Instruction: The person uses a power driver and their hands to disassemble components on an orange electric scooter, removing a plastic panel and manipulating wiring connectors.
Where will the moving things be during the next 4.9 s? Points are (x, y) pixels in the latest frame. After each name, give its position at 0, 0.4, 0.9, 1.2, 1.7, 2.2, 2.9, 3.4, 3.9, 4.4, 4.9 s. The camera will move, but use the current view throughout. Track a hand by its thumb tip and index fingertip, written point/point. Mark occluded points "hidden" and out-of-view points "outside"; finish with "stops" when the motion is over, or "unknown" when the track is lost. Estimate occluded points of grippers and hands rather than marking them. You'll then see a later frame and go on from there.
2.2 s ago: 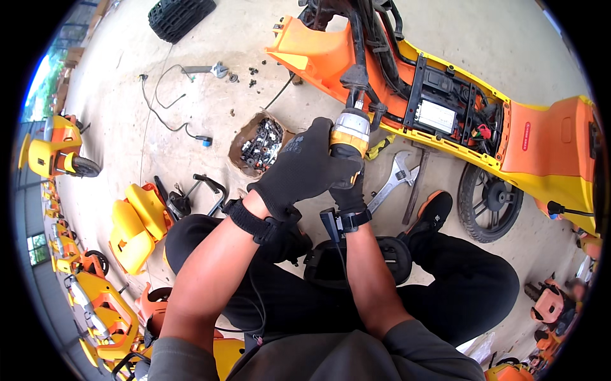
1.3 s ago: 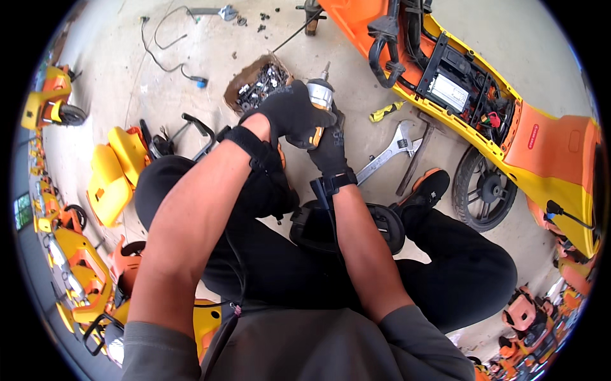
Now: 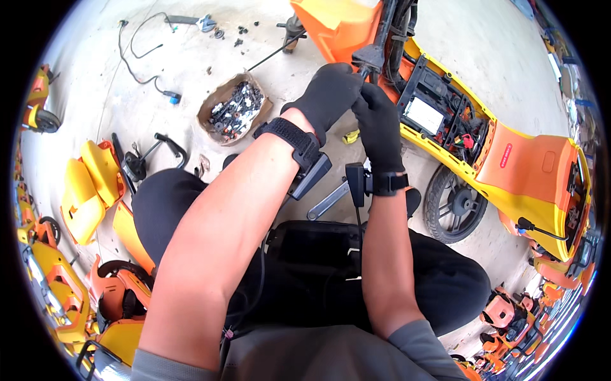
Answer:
left hand: (363, 82)/(360, 87) (367, 73)/(368, 80) (362, 77)/(360, 80) (366, 79)/(361, 83) (363, 84)/(362, 83) (349, 81)/(357, 63) (347, 85)/(356, 79) (357, 80)/(364, 72) (360, 86)/(367, 74) (360, 83)/(359, 82) (390, 59)/(357, 63)
right hand: (358, 94)/(361, 91) (379, 87)/(378, 79) (355, 98)/(351, 101) (350, 98)/(350, 101) (349, 97)/(346, 103) (363, 89)/(355, 94) (362, 96)/(352, 80) (383, 74)/(377, 81) (387, 76)/(378, 80) (351, 96)/(350, 92) (338, 84)/(336, 87)

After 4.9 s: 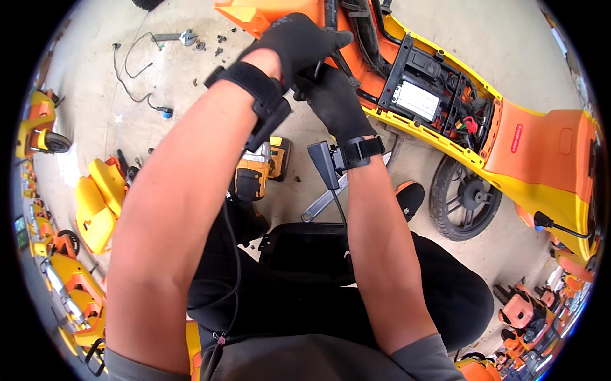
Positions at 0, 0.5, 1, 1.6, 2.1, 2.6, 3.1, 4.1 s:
left hand: (349, 39)/(318, 52) (336, 42)/(318, 42) (320, 53)/(313, 57) (347, 155)/(346, 156) (310, 182)/(301, 175) (317, 176)/(312, 171) (315, 94)/(315, 88) (321, 56)/(322, 55)
right hand: (295, 78)/(299, 81) (293, 68)/(294, 76) (300, 79)/(301, 82) (312, 86)/(313, 85) (317, 88)/(312, 85) (314, 87)/(311, 89) (344, 94)/(317, 82) (319, 87)/(325, 87)

